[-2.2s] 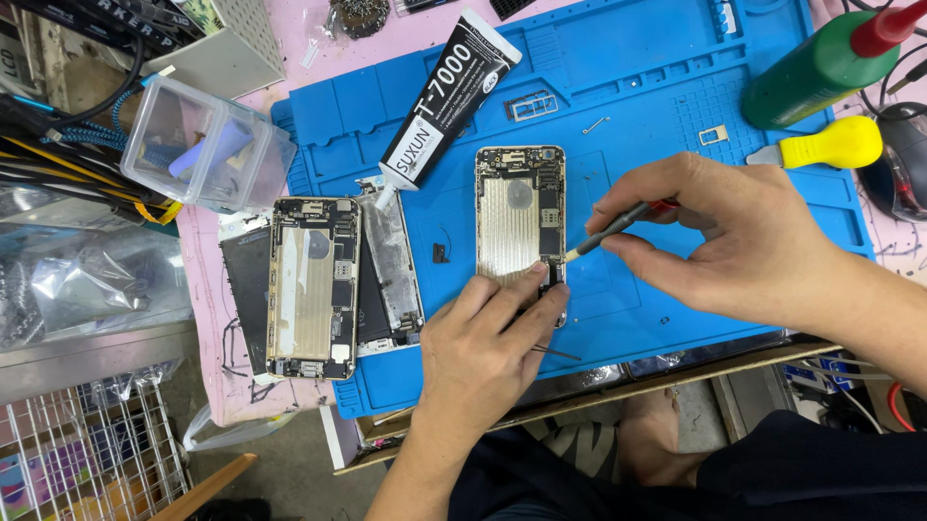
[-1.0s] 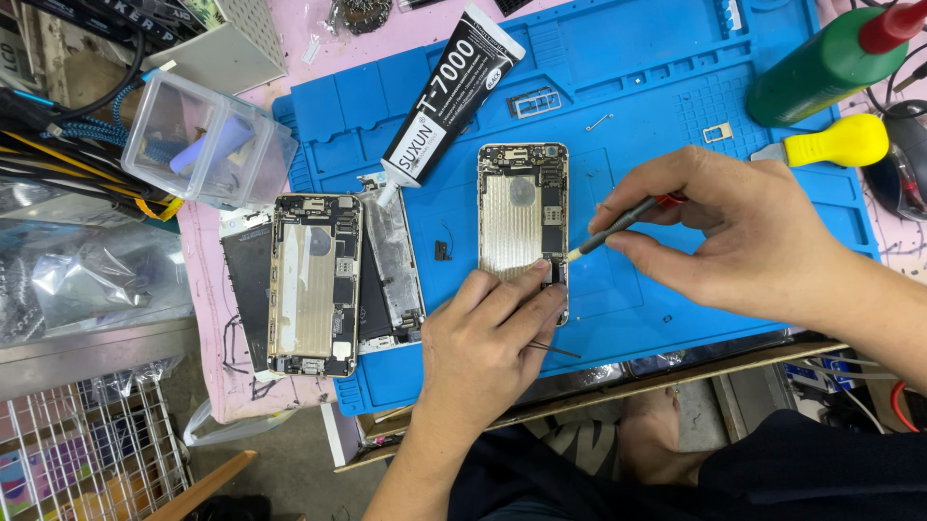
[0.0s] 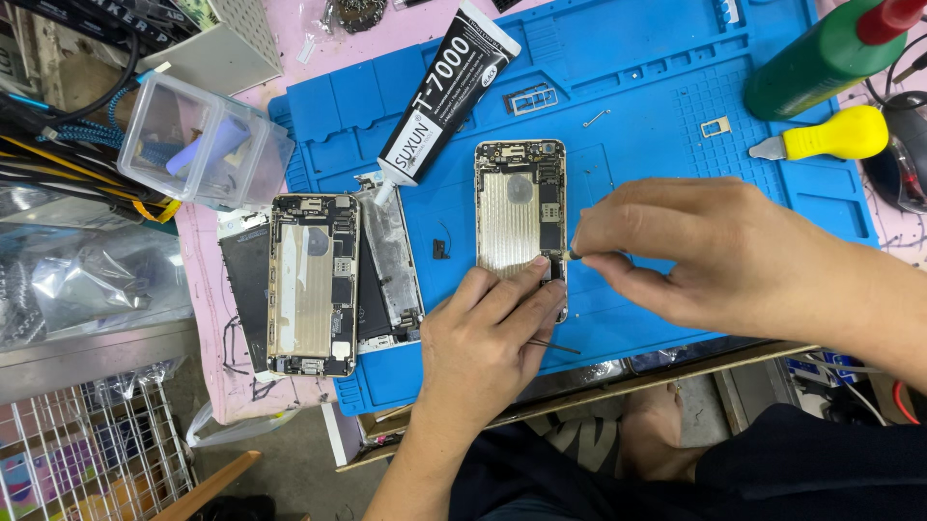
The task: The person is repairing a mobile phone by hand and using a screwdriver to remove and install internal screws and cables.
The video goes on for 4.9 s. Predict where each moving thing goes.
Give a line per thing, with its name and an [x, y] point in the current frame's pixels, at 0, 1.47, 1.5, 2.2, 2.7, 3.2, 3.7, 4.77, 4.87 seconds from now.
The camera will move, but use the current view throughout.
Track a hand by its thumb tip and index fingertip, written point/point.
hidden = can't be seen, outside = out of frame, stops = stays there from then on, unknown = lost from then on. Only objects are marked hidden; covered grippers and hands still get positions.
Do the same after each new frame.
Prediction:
gray precision screwdriver with red cap: [578, 253] [633, 236] [635, 236] [637, 255] [638, 256] [638, 264] [637, 266] [643, 224] [640, 225]
right hand: [594, 272]/[579, 242] [622, 262]/[624, 231] [627, 262]/[628, 232] [629, 286]/[621, 253] [624, 288]/[620, 254] [629, 290]/[624, 265] [627, 293]/[618, 268] [635, 245]/[632, 212] [633, 246]/[630, 215]

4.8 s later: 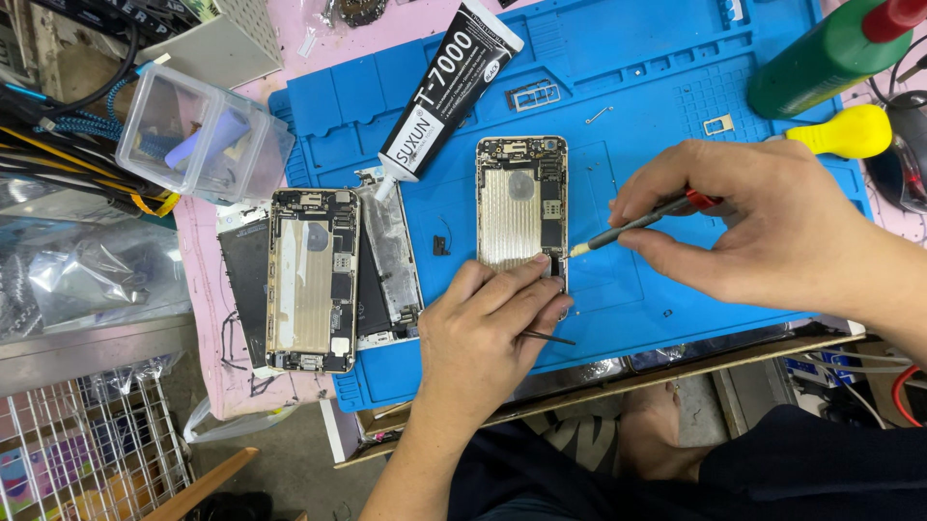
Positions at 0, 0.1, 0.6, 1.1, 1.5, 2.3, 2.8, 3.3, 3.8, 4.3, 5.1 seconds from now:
right hand: [637, 243]/[634, 209] [635, 244]/[632, 212] [627, 247]/[624, 218] [630, 243]/[627, 215] [629, 245]/[625, 219] [660, 217]/[675, 193] [654, 228]/[674, 207] [653, 229]/[674, 211] [654, 226]/[675, 207] [657, 227]/[677, 210] [663, 249]/[670, 228]

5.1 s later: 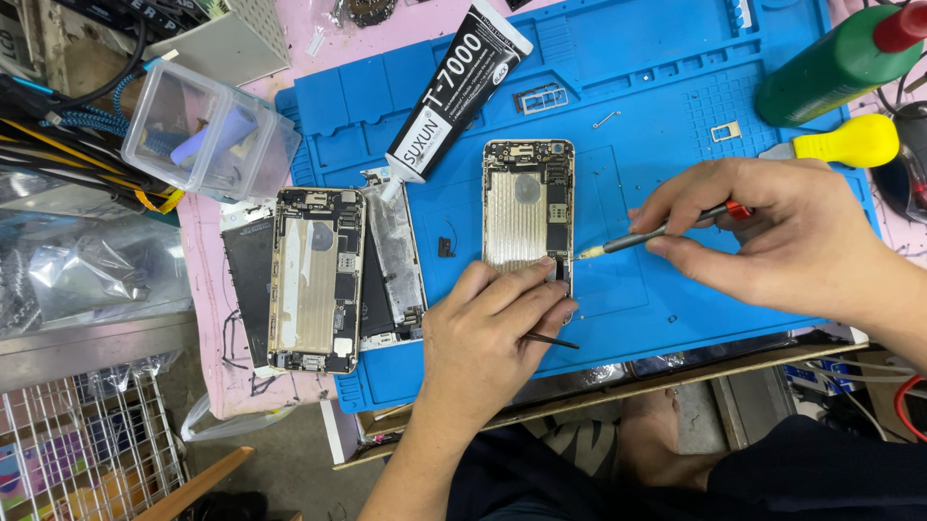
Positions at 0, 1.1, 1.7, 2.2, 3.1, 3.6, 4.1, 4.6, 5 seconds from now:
gray precision screwdriver with red cap: [662, 232] [652, 239] [567, 267] [577, 249] [680, 225] [660, 241] [653, 250] [662, 250] [664, 250]
thin black tweezers: [545, 339] [544, 339] [549, 340] [548, 340] [546, 344] [512, 351] [510, 353] [512, 352] [492, 359]
left hand: [575, 307]/[562, 288] [574, 306]/[562, 287] [573, 307]/[567, 283] [573, 306]/[564, 284] [569, 312]/[561, 292] [564, 315]/[548, 292] [550, 306]/[544, 293] [541, 310]/[536, 309] [559, 321]/[550, 306]
right hand: [669, 255]/[677, 234] [656, 259]/[663, 241] [610, 299]/[587, 266] [598, 273]/[618, 242] [654, 250]/[673, 221] [653, 257]/[658, 235] [651, 272]/[653, 246] [658, 270]/[663, 249] [666, 266]/[670, 247]

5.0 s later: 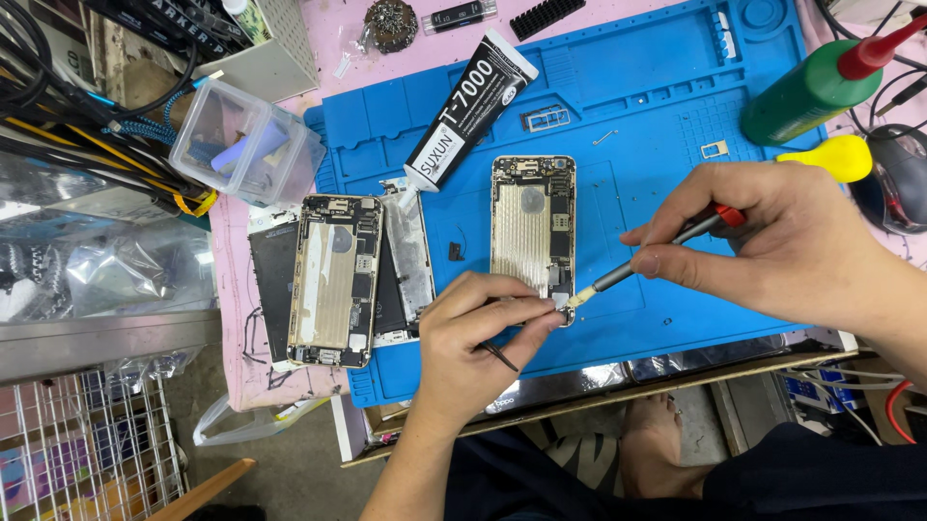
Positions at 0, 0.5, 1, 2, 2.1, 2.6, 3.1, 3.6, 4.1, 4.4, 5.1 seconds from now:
gray precision screwdriver with red cap: [655, 255] [651, 268] [626, 291] [632, 275] [635, 270] [633, 274] [630, 291] [653, 217] [632, 222] [626, 224] [611, 239]
thin black tweezers: [495, 355] [493, 359] [492, 360] [498, 361] [500, 362] [500, 367] [501, 366] [537, 333] [549, 337] stops
left hand: [558, 320]/[549, 305] [564, 333]/[552, 311] [561, 326]/[544, 308] [566, 330]/[543, 302] [567, 333]/[543, 300] [556, 321]/[545, 305] [560, 322]/[543, 305] [548, 301]/[548, 277] stops
right hand: [656, 270]/[660, 252] [655, 287]/[653, 264] [641, 311]/[643, 291] [624, 305]/[636, 237] [628, 303]/[640, 232] [624, 305]/[636, 234] [618, 322]/[621, 261] [637, 246]/[655, 180] [617, 248]/[624, 188] [612, 250]/[614, 190] [598, 269]/[592, 212]

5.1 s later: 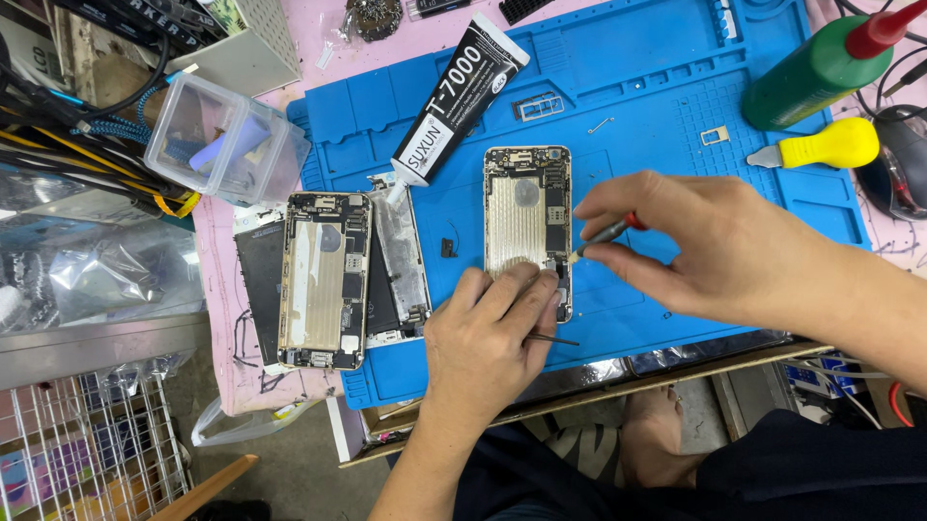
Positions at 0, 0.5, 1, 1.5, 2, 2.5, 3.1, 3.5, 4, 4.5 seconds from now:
gray precision screwdriver with red cap: [610, 234] [595, 240] [618, 228] [619, 228] [618, 232] [570, 259] [569, 256] [569, 253] [605, 233] [650, 226]
right hand: [597, 265]/[590, 206] [590, 267]/[578, 230] [604, 252]/[610, 229] [601, 244]/[601, 218] [599, 250]/[598, 226] [591, 276]/[591, 251] [591, 274]/[587, 247] [582, 265]/[573, 239] [592, 254]/[581, 221] [632, 246]/[629, 214]

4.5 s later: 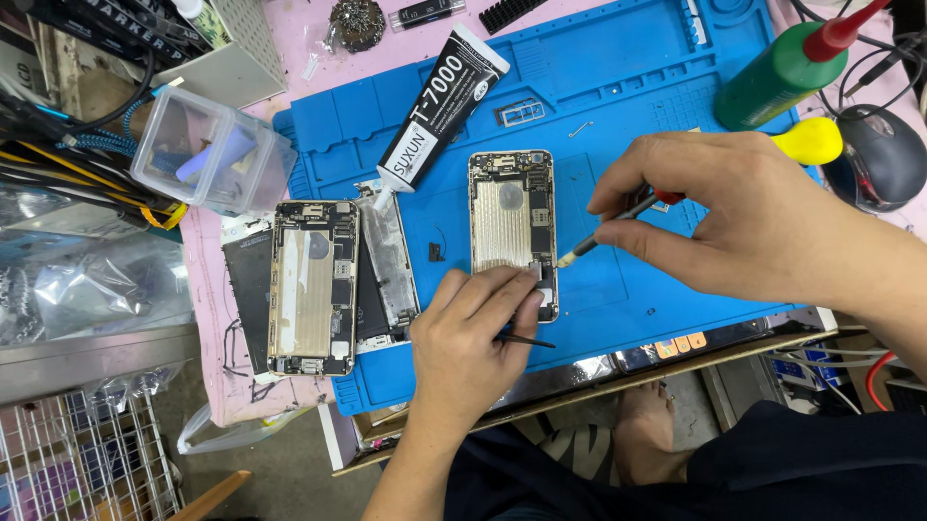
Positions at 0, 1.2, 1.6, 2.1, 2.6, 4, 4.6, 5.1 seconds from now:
gray precision screwdriver with red cap: [626, 220] [553, 283] [594, 286] [634, 225] [613, 229] [628, 220] [629, 213] [629, 211]
thin black tweezers: [520, 340] [487, 357] [506, 361] [532, 339] [533, 347] stops
left hand: [535, 293]/[534, 272] [514, 293]/[505, 286] [529, 295]/[517, 278] [551, 294]/[525, 267] stops
right hand: [610, 240]/[605, 209] [619, 321]/[576, 286] [596, 320]/[587, 274] [621, 255]/[627, 200] [606, 262]/[604, 208] [633, 234]/[632, 200] [643, 222]/[661, 183] [642, 219]/[658, 179]

